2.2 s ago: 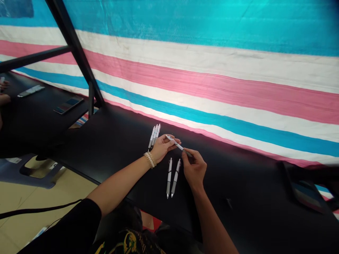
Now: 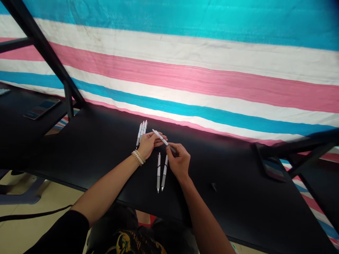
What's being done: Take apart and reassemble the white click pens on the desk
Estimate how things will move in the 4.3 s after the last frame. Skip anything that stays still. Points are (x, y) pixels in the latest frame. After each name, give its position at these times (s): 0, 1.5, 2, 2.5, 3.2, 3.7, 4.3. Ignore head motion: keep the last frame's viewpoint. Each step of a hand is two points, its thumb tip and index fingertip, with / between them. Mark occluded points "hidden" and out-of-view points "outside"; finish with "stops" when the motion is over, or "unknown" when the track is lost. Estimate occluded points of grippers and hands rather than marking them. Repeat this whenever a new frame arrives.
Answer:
left hand: (161, 134)/(162, 134) (160, 131)/(159, 133) (159, 130)/(159, 134) (160, 131)/(159, 133) (160, 130)/(160, 134) (157, 129)/(158, 132) (155, 127)/(158, 130)
right hand: (168, 147)/(167, 145) (170, 146)/(169, 142) (171, 145)/(169, 144) (173, 144)/(172, 140) (170, 146)/(167, 142) (176, 146)/(170, 141) (182, 146)/(176, 143)

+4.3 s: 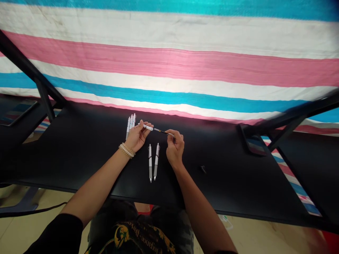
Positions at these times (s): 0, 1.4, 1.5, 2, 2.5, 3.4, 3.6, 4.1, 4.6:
left hand: (142, 120)/(146, 122) (139, 122)/(144, 122) (140, 122)/(144, 123) (141, 122)/(145, 123) (143, 121)/(146, 124) (150, 124)/(149, 125) (150, 124)/(149, 125) (147, 122)/(146, 123) (147, 122)/(146, 123)
right hand: (170, 135)/(165, 133) (166, 134)/(163, 133) (167, 134)/(166, 133) (169, 135)/(168, 135) (167, 134)/(162, 134) (162, 136)/(163, 130) stops

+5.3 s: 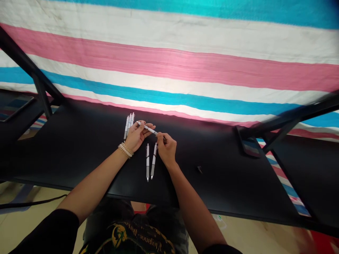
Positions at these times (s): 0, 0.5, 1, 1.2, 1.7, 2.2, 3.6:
white click pen with gray grip: (151, 131) (151, 130) (150, 130) (151, 131) (151, 132) (143, 134) (128, 131)
left hand: (145, 121)/(144, 123) (144, 121)/(144, 123) (144, 121)/(144, 123) (145, 122)/(144, 124) (146, 123)/(145, 125) (132, 117)/(138, 126) (115, 114)/(119, 123)
right hand: (159, 133)/(156, 137) (157, 135)/(158, 132) (156, 135)/(156, 133) (157, 135)/(155, 134) (159, 135)/(155, 137) (150, 141)/(149, 139) (158, 136)/(153, 143)

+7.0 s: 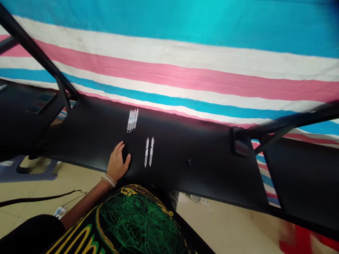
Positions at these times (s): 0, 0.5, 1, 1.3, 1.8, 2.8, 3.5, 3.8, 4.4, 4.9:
white click pen with gray grip: (151, 152) (151, 152) (151, 152) (153, 150) (145, 138) (151, 140) stops
left hand: (130, 156)/(127, 143) (130, 155)/(127, 144) (136, 150)/(137, 143) (146, 144)/(146, 139) (142, 132)/(143, 128) (143, 132)/(145, 134) stops

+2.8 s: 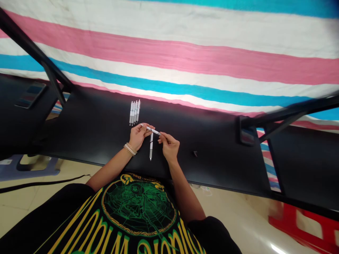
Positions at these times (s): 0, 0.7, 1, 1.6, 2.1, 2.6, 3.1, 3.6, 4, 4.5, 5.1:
right hand: (162, 134)/(160, 133) (164, 134)/(165, 128) (163, 134)/(162, 132) (165, 134)/(163, 130) (163, 134)/(161, 134) (163, 135)/(161, 134) (161, 136)/(164, 129) (164, 134)/(159, 131) (172, 135)/(167, 131) (163, 136)/(161, 130) (164, 135)/(164, 133)

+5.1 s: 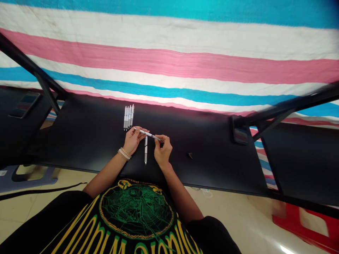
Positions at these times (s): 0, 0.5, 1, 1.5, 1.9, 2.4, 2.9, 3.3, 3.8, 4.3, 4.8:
white click pen with gray grip: (149, 135) (150, 136) (149, 136) (149, 137) (149, 136) (146, 139) (128, 147) (127, 145) (123, 145) (116, 122) (122, 121)
left hand: (139, 127)/(141, 129) (139, 127)/(141, 129) (139, 127)/(141, 129) (140, 127)/(142, 130) (139, 127)/(142, 130) (136, 127)/(139, 130) (122, 129)/(127, 133) (121, 127)/(129, 131) (116, 127)/(124, 128) (104, 107)/(111, 111) (115, 126)/(114, 125)
right hand: (157, 138)/(157, 137) (156, 139)/(159, 135) (156, 138)/(159, 136) (155, 138)/(157, 136) (154, 139)/(155, 136) (156, 139)/(152, 138) (158, 138)/(154, 138) (156, 138)/(153, 139) (153, 139)/(152, 140) (143, 147)/(144, 146) (145, 156)/(143, 154)

